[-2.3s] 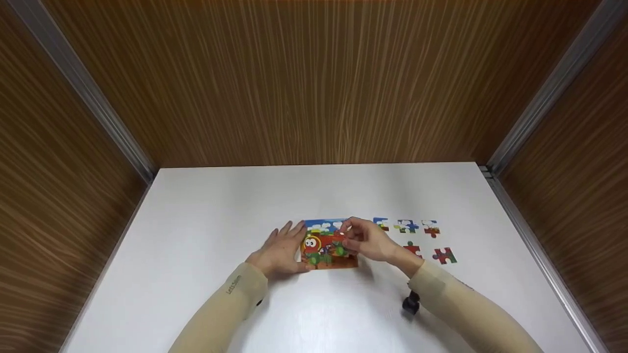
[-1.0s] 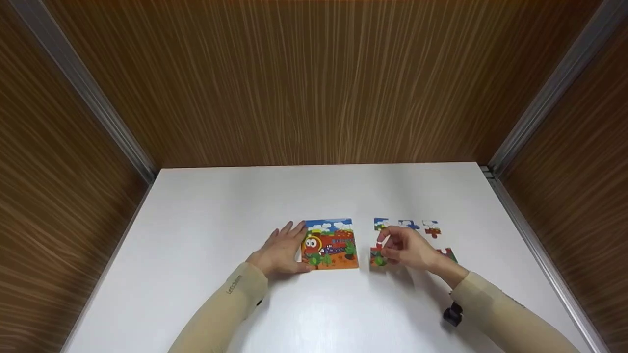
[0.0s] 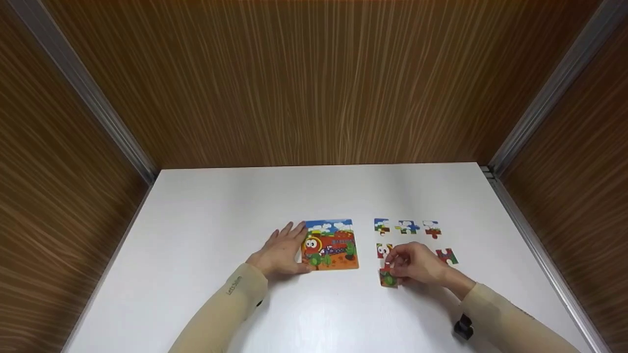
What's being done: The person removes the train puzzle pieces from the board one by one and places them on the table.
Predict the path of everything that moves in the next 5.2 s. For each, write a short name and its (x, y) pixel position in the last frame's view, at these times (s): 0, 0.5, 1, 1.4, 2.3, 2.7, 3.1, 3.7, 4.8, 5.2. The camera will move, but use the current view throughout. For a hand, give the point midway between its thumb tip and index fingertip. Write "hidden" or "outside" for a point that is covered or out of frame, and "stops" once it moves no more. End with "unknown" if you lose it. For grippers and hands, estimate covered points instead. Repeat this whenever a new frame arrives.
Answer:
right hand: (393, 267) (394, 269) (394, 270) (396, 270) (369, 251) (357, 249) (346, 249) (336, 252) stops

